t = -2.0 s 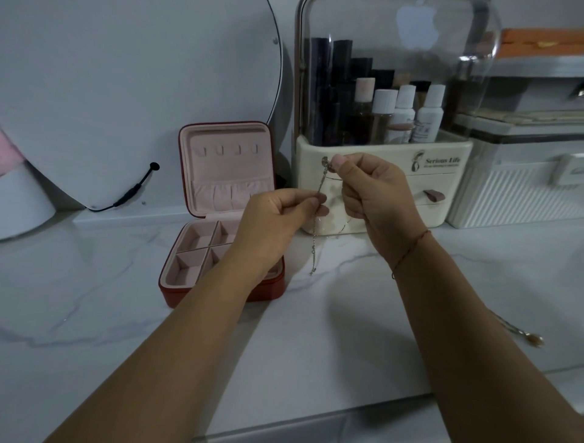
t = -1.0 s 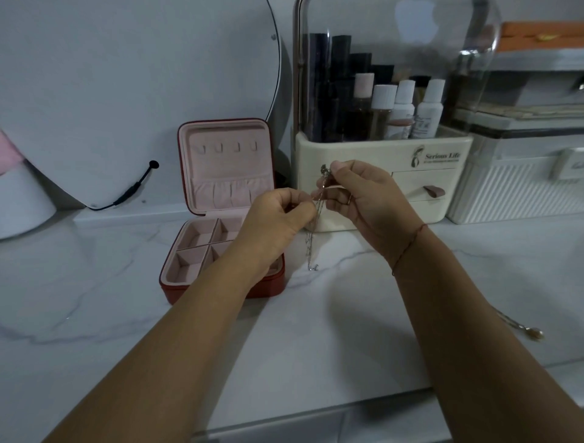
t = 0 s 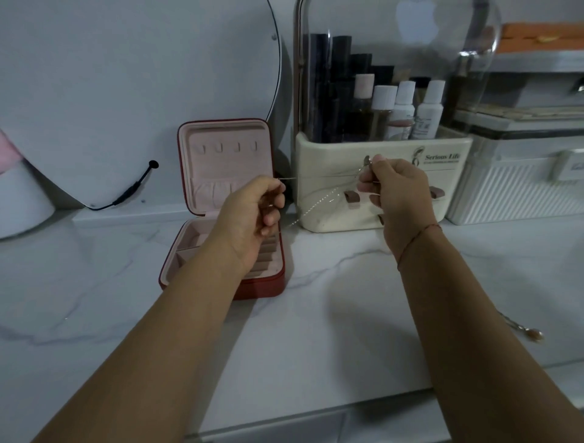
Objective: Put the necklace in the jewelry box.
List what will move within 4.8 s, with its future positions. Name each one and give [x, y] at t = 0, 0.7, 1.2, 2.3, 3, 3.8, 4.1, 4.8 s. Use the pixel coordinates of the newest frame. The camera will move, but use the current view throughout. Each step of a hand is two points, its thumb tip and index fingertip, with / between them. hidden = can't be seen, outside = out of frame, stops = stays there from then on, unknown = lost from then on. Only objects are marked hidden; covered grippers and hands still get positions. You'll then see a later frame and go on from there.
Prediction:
thin silver chain necklace: [327, 194] [316, 214] [307, 217] [305, 220] [303, 222] [314, 221] [309, 221] [308, 221]
left hand: [277, 183]/[283, 190] [312, 186]/[316, 182] [308, 188]/[310, 184] [303, 191]/[311, 194] [304, 187]/[311, 194] [313, 193]/[317, 201] [313, 196]/[319, 203] [311, 193]/[322, 204]
right hand: [378, 156]/[367, 168] [323, 166]/[323, 181] [316, 177]/[313, 183] [322, 178]/[312, 179] [311, 190]/[306, 183] [311, 183]/[304, 181] [310, 187]/[305, 186] [312, 191]/[302, 186]

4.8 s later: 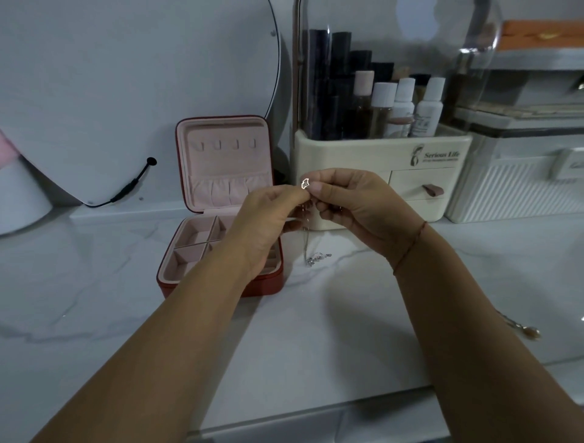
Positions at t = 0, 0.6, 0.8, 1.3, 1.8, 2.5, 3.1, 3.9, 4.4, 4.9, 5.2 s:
thin silver chain necklace: [307, 219] [303, 224] [304, 225] [303, 224] [318, 219] [307, 203] [318, 186] [321, 185] [329, 193] [316, 225] [308, 226]
left hand: [310, 191]/[321, 201] [306, 195]/[312, 203] [306, 192]/[308, 197] [306, 202]/[315, 210] [316, 201]/[326, 207] [306, 197]/[317, 199] [271, 170]/[267, 179] [262, 173]/[269, 181] [257, 162]/[260, 182] [315, 189]/[315, 184] [302, 189]/[306, 182]
right hand: [311, 188]/[301, 183] [304, 188]/[302, 188] [305, 186]/[306, 184] [304, 186]/[306, 183] [316, 175]/[315, 176] [328, 158]/[326, 165] [347, 164]/[345, 167] [374, 158]/[370, 161] [356, 157]/[355, 160] [315, 180]/[312, 186] [319, 177]/[304, 184]

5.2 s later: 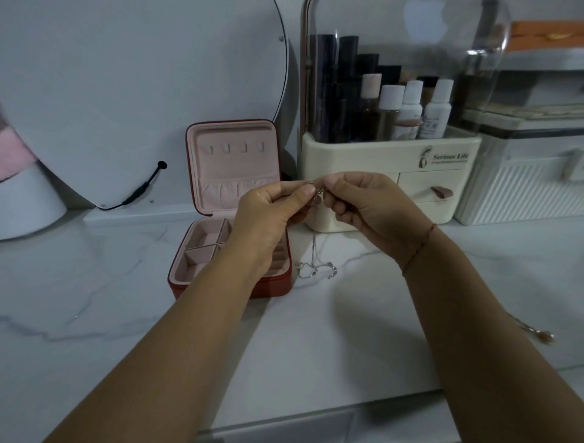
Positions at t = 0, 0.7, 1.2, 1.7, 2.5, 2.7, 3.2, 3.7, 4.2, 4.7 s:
left hand: [310, 191]/[314, 184] [312, 190]/[317, 197] [320, 197]/[320, 199] [315, 200]/[313, 193] [313, 193]/[319, 204] [310, 191]/[315, 205] [311, 186]/[313, 199] [317, 193]/[320, 199] [309, 188]/[314, 190] [310, 187]/[319, 189]
right hand: [327, 179]/[312, 186] [319, 196]/[307, 188] [317, 189]/[313, 186] [318, 192]/[305, 184] [314, 185]/[299, 187] [306, 190]/[301, 188] [319, 185]/[311, 194] [321, 188]/[315, 183] [315, 196]/[312, 186] [324, 183]/[313, 177]

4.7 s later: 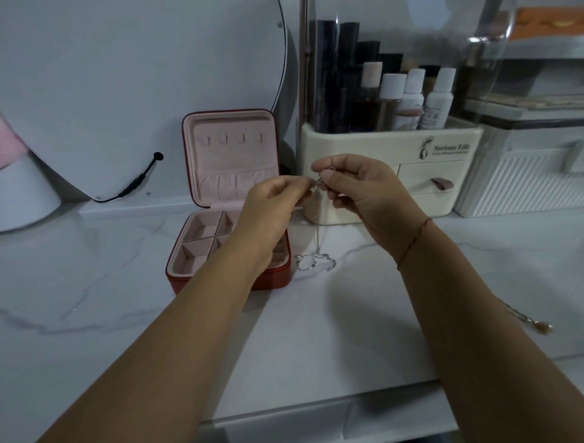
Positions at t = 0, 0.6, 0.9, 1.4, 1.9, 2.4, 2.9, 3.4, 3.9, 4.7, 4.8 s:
thin silver chain necklace: [318, 219] [313, 221] [317, 218] [314, 221] [317, 216] [314, 220] [313, 219] [316, 198] [333, 188] [310, 207] [307, 207]
left hand: [309, 178]/[318, 180] [314, 186]/[318, 181] [312, 186]/[313, 183] [312, 187]/[323, 202] [314, 177]/[317, 184] [314, 185]/[316, 189] [305, 190]/[311, 192] [243, 171]/[248, 171] [270, 177]/[275, 182] [312, 178]/[315, 180] [307, 180]/[310, 182]
right hand: [323, 175]/[312, 168] [315, 184]/[310, 177] [317, 176]/[315, 180] [316, 176]/[315, 182] [321, 168]/[319, 177] [319, 174]/[318, 184] [329, 167]/[321, 174] [360, 163]/[360, 176] [357, 146]/[357, 159] [318, 170]/[313, 169] [316, 172]/[312, 171]

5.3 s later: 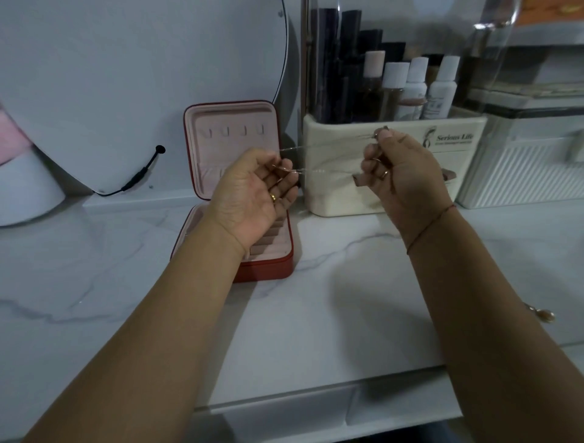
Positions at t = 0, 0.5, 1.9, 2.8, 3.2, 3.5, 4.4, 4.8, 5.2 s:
thin silver chain necklace: [327, 164] [329, 164] [325, 182] [309, 216] [314, 215] [313, 215] [316, 208] [319, 213] [319, 214]
left hand: [278, 156]/[281, 159] [280, 153]/[288, 164] [316, 167]/[318, 168] [300, 171]/[308, 163] [310, 177]/[311, 163] [306, 180]/[313, 164] [310, 178]/[315, 168] [317, 178]/[320, 176] [318, 183]/[323, 185]
right hand: [381, 133]/[377, 136] [395, 133]/[383, 136] [335, 148]/[328, 150] [338, 156]/[328, 163] [311, 190]/[316, 176] [322, 178]/[317, 170] [328, 163]/[321, 156] [321, 169]/[320, 162] [317, 171]/[314, 165]

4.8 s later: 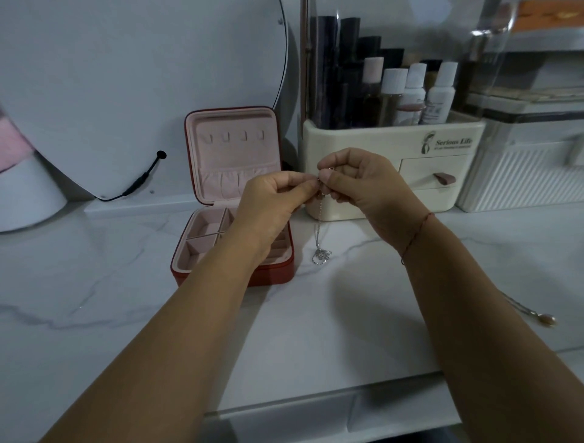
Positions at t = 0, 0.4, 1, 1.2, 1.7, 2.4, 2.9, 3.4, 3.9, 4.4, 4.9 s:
left hand: [316, 183]/[320, 181] [318, 188]/[323, 190] [312, 183]/[319, 192] [315, 186]/[324, 192] [322, 187]/[323, 181] [323, 184]/[330, 199] [310, 191]/[329, 190] [325, 192]/[328, 193] [317, 185]/[322, 197] [310, 181]/[316, 179] [309, 189]/[325, 198]
right hand: [321, 174]/[320, 168] [317, 176]/[313, 170] [315, 191]/[313, 170] [324, 183]/[322, 168] [332, 173]/[335, 160] [329, 176]/[332, 164] [331, 176]/[333, 164] [329, 174]/[332, 163] [324, 176]/[325, 160] [315, 185]/[314, 183] [322, 183]/[318, 189]

